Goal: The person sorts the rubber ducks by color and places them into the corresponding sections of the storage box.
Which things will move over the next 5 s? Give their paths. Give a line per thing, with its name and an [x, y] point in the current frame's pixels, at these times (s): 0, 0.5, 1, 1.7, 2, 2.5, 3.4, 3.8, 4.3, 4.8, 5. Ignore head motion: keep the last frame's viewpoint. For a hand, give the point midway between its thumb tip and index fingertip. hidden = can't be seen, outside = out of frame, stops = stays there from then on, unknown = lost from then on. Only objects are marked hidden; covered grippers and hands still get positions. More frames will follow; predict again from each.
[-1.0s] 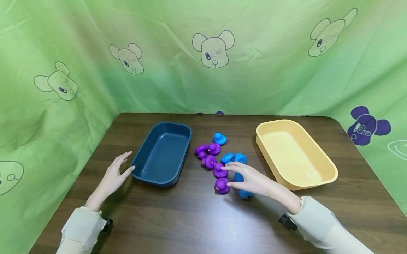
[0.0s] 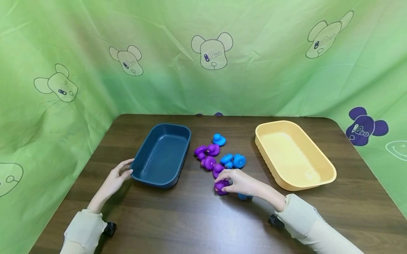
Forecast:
purple rubber duck: [221, 187] [221, 188] [218, 185] [208, 175] [202, 171] [191, 165] [174, 166] [169, 168] [166, 172] [160, 170] [160, 170]
right hand: [229, 186] [228, 187] [225, 183] [215, 172] [210, 167] [199, 161] [181, 162] [177, 164] [173, 167] [174, 168] [177, 167]

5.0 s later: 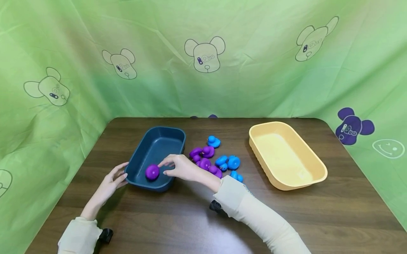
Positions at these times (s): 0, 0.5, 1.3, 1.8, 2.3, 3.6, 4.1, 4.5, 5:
right hand: [172, 169] [181, 167] [200, 164] [210, 162] [217, 164] [220, 169] stops

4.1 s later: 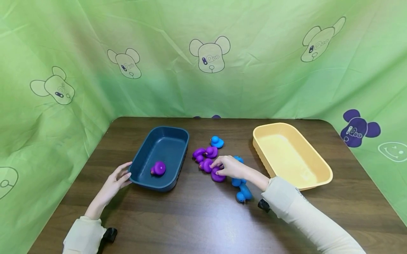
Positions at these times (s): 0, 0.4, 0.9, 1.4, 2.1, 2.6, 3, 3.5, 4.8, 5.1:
purple rubber duck: [218, 174] [218, 174] [218, 174] [215, 172] [209, 169] [205, 168] [202, 166] [195, 166] [171, 172] [167, 173]
right hand: [224, 170] [224, 171] [224, 169] [222, 168] [216, 164] [211, 162] [207, 161] [201, 162] [178, 168] [174, 169]

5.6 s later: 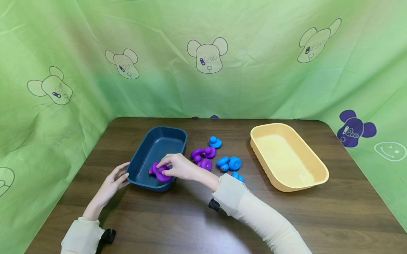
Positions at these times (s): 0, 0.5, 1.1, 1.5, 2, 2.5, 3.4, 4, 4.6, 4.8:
right hand: [170, 170] [169, 172] [171, 172] [179, 168] [190, 163] [200, 161] [210, 161] [212, 162] stops

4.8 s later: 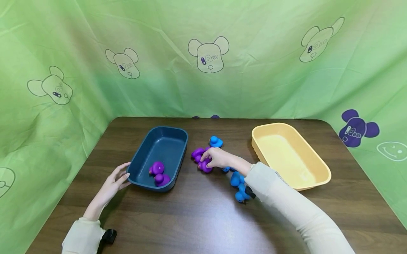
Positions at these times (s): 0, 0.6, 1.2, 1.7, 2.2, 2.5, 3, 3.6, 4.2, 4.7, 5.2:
purple rubber duck: [205, 166] [205, 167] [204, 168] [204, 167] [202, 165] [201, 162] [198, 159] [191, 155] [184, 153] [178, 155] [173, 156]
right hand: [215, 164] [214, 166] [214, 168] [213, 167] [211, 165] [209, 162] [207, 159] [201, 155] [193, 154] [187, 155] [181, 158]

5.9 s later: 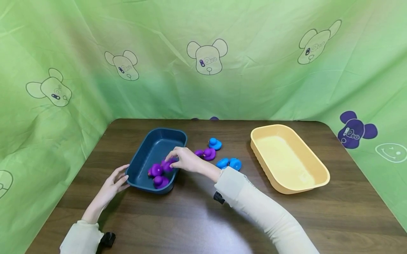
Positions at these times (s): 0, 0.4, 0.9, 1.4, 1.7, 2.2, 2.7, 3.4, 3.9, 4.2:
right hand: [178, 163] [186, 158] [197, 153] [208, 150] [212, 150] [214, 150] [216, 151] stops

